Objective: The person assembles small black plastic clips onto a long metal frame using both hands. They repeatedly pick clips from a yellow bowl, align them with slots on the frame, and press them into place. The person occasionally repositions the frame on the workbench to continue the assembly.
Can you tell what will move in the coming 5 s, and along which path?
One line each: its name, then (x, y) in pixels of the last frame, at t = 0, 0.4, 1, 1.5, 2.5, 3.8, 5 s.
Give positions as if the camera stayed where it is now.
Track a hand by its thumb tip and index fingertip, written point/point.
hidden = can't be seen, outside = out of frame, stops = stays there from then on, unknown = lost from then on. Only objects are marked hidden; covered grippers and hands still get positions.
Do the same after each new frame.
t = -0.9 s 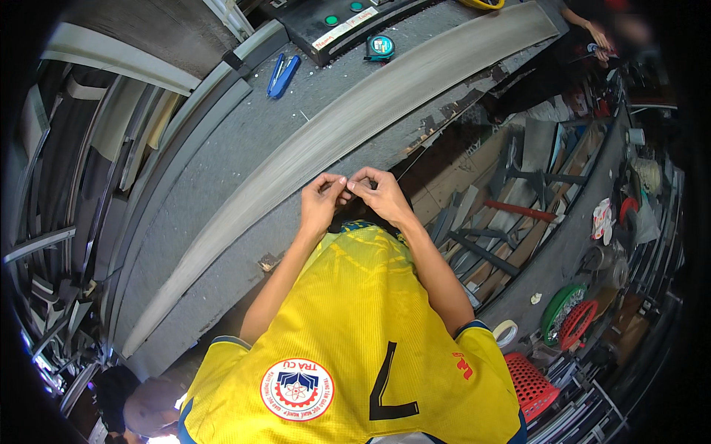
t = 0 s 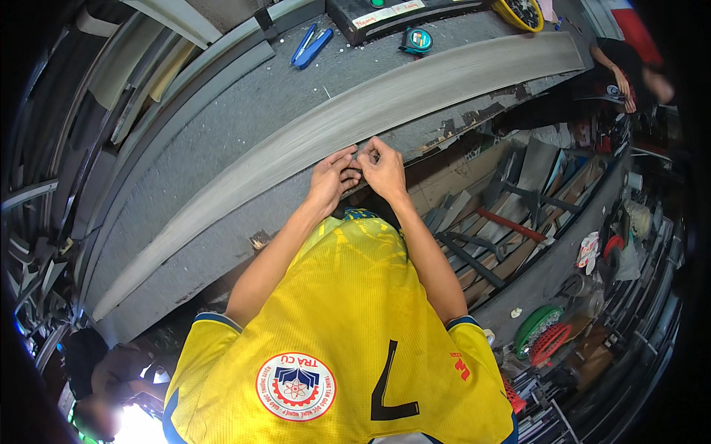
long grey frame strip: (331, 125) (331, 125) (331, 125) (331, 125) (331, 125) (331, 125) (297, 139)
left hand: (348, 156)/(355, 150) (352, 152)/(356, 150) (350, 154)/(356, 150) (350, 155)/(353, 148) (355, 156)/(359, 149) (327, 184)/(323, 181) (324, 160)/(319, 162)
right hand: (361, 153)/(367, 155) (362, 153)/(369, 155) (363, 153)/(368, 156) (361, 153)/(369, 155) (364, 149)/(368, 152) (457, 90)/(457, 85) outside

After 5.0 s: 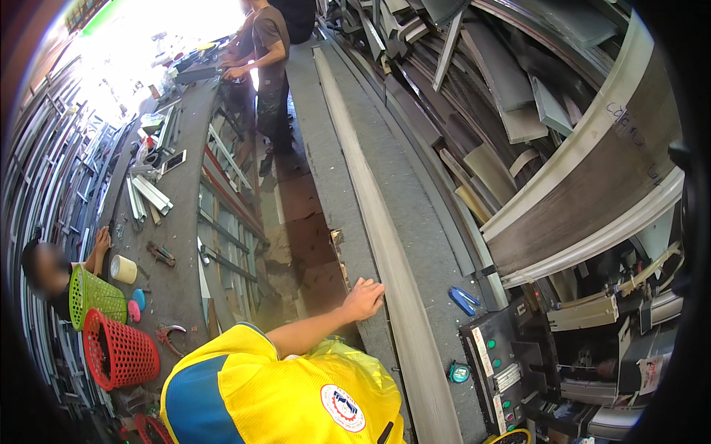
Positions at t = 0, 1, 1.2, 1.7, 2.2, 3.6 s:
long grey frame strip: (400, 283) (401, 284) (401, 285) (400, 280) (393, 280) (419, 361)
left hand: (380, 299)/(379, 295) (382, 303)/(379, 299) (381, 304)/(379, 300) (384, 303)/(379, 299) (415, 321)/(413, 312) (415, 315)/(416, 313)
right hand: (506, 440)/outside (430, 315)/(434, 321) (430, 311)/(433, 317) (449, 303)/(448, 309) (472, 301)/(468, 307) (452, 386)/(445, 393)

